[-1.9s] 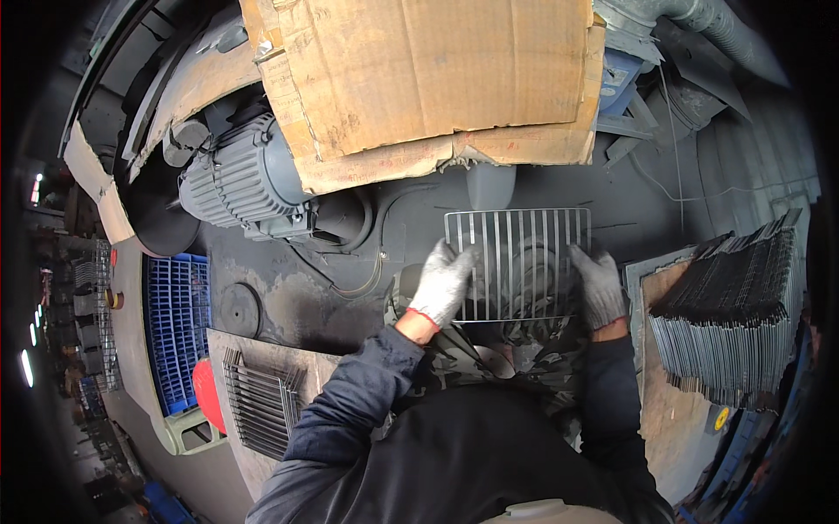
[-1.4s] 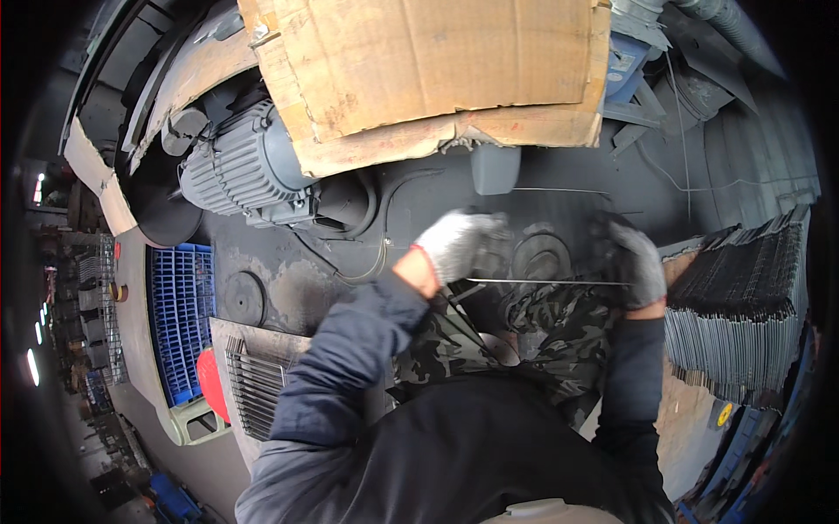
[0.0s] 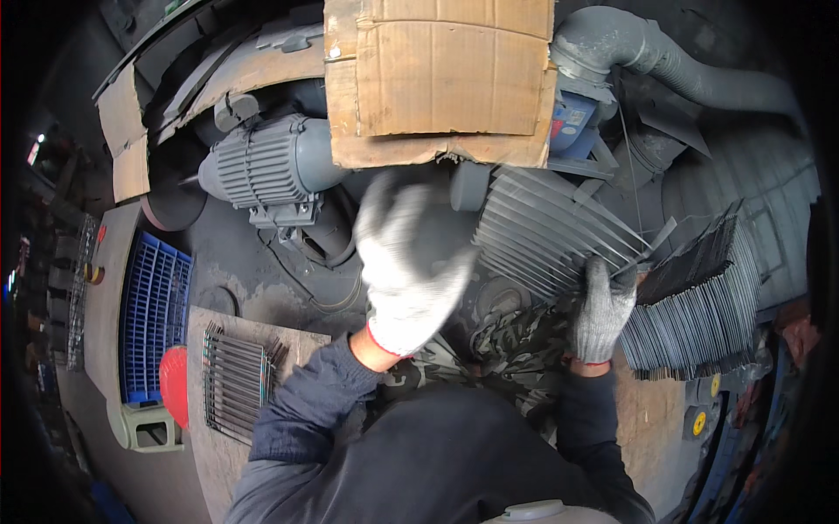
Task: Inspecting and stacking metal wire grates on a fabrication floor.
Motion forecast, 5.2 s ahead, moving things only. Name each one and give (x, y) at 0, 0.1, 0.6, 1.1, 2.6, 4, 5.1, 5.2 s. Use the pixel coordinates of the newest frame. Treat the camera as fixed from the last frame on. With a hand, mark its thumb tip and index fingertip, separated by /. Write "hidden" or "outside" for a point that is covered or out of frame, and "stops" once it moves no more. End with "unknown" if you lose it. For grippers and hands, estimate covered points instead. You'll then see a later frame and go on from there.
metal wire grate: (557, 236) (531, 222) (487, 273) (430, 262) (478, 229) (492, 254) (476, 279) (476, 276)
left hand: (460, 238)/(421, 185) (459, 260)/(395, 218) (446, 259)/(437, 254) (400, 249)/(391, 250) (427, 219)/(435, 225) (456, 245)/(441, 237) (423, 265)/(426, 252) (421, 260)/(425, 253)
right hand: (578, 262)/(587, 250) (584, 263)/(580, 253) (534, 261)/(533, 253) (471, 244)/(468, 242) (539, 221)/(526, 219) (535, 243)/(537, 242) (539, 261)/(527, 259) (539, 269)/(528, 264)

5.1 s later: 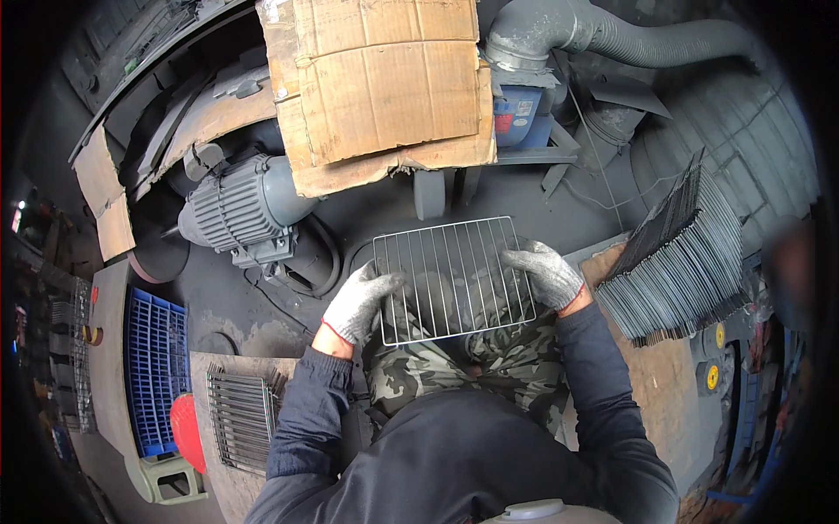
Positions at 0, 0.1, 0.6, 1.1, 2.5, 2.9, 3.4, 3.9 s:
metal wire grate: (452, 280) (453, 278) (417, 238) (624, 208) (718, 232) (713, 229) hidden hidden
metal wire grate: hidden hidden hidden hidden (227, 406) (214, 400) (383, 307) (469, 261)
left hand: (398, 275)/(400, 264) (396, 272)/(400, 264) (355, 224)/(374, 233) (477, 258)/(496, 270) (196, 399)/(194, 399) (177, 401)/(172, 399) (382, 274)/(380, 253) (429, 253)/(424, 255)
right hand: (510, 252)/(499, 252) (513, 260)/(502, 257) (477, 208)/(468, 215) (715, 242)/(704, 237) (704, 231)/(719, 213) (703, 237)/(722, 216) (428, 294)/(430, 273) (505, 242)/(501, 241)

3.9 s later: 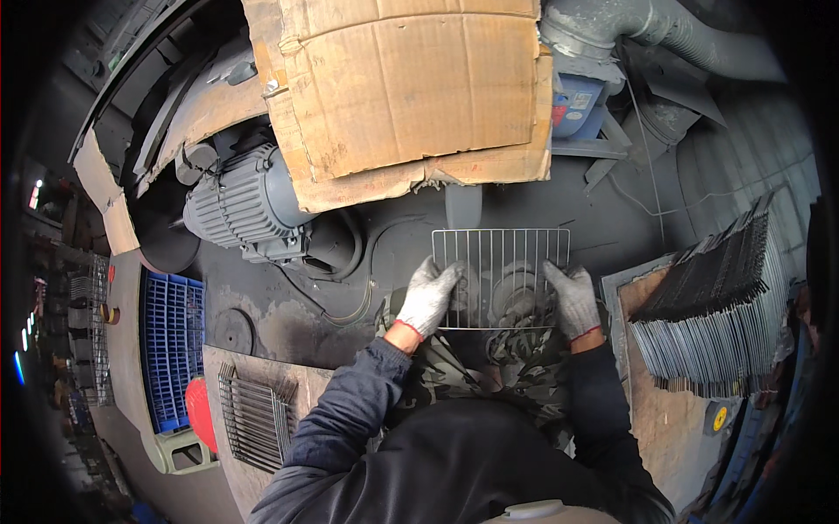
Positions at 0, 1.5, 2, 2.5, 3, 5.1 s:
metal wire grate: (501, 279) (439, 281) (434, 286) (480, 272) (531, 260) (474, 314)
left hand: (456, 266)/(451, 264) (399, 283)/(398, 281) (394, 283)/(390, 287) (418, 265)/(428, 260) (458, 260)/(470, 258) (415, 315)/(427, 301)
right hand: (543, 264)/(539, 261) (482, 265)/(482, 256) (474, 264)/(474, 256) (529, 260)/(515, 261) (579, 243)/(569, 242) (544, 310)/(534, 296)

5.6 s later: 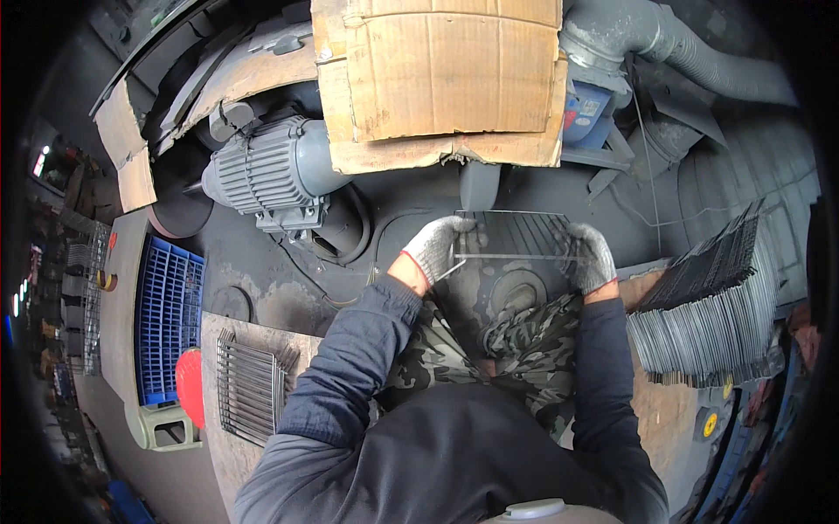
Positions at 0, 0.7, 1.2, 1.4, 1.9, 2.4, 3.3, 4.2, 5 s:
metal wire grate: (516, 236) (516, 229) (389, 278) (413, 299) (485, 328) (508, 259) (505, 266) (430, 248) (424, 245)
left hand: (463, 222)/(474, 227) (462, 219)/(473, 222) (329, 290)/(344, 283) (348, 310)/(362, 295) (458, 330)/(459, 307) (443, 291)/(391, 250) (465, 250)/(458, 244) (385, 236)/(391, 236) (375, 238)/(384, 238)
right hand: (564, 228)/(555, 222) (572, 224)/(564, 215) (453, 245)/(442, 255) (474, 269)/(462, 269) (512, 305)/(535, 262) (557, 286)/(551, 273) (547, 259)/(543, 251) (484, 238)/(477, 240) (480, 239)/(477, 237)

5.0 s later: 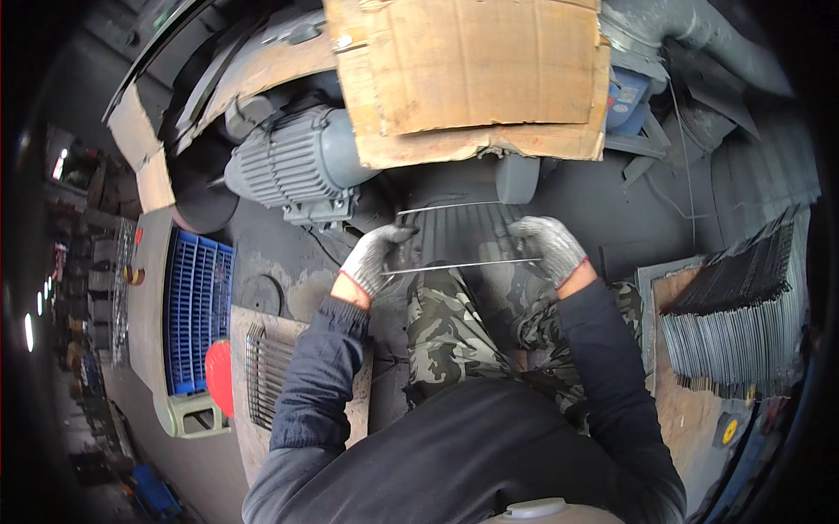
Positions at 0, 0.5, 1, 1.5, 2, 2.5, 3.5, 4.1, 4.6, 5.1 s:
metal wire grate: (459, 238) (717, 265) (790, 309) hidden hidden hidden hidden hidden hidden hidden
metal wire grate: hidden hidden (261, 364) (258, 379) (481, 272) (505, 254) (519, 257) (549, 247) (559, 247) (556, 285)
left hand: (407, 230)/(416, 230) (542, 285)/(547, 244) (239, 359)/(239, 358) (213, 367)/(214, 367) (439, 237)/(406, 209) (462, 245)/(457, 245) (478, 247)/(473, 250) (501, 232)/(504, 234) (516, 232)/(524, 236) (496, 286)/(493, 277)
right hand: (518, 233)/(514, 230) (777, 326)/(776, 309) unknown

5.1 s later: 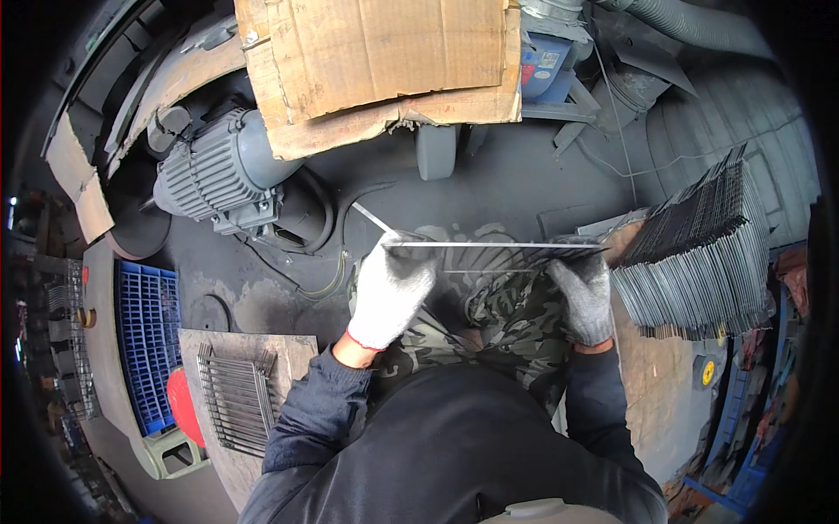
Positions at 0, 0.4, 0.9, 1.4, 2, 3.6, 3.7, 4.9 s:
metal wire grate: (492, 254) (457, 272) (436, 256) (441, 224) (393, 244) (440, 244) (444, 247) (469, 238)
left hand: (429, 264)/(424, 255) (408, 273)/(392, 262) (382, 261)/(373, 253) (401, 238)/(400, 231) (344, 251)/(350, 245) (373, 249)/(383, 234) (376, 253)/(386, 236) (424, 240)/(424, 248)
right hand: (551, 264)/(555, 245) (524, 268)/(525, 244) (488, 254)/(490, 237) (475, 202)/(480, 210) (445, 211)/(442, 223) (513, 226)/(507, 202) (520, 223)/(524, 196) (522, 236)/(520, 220)

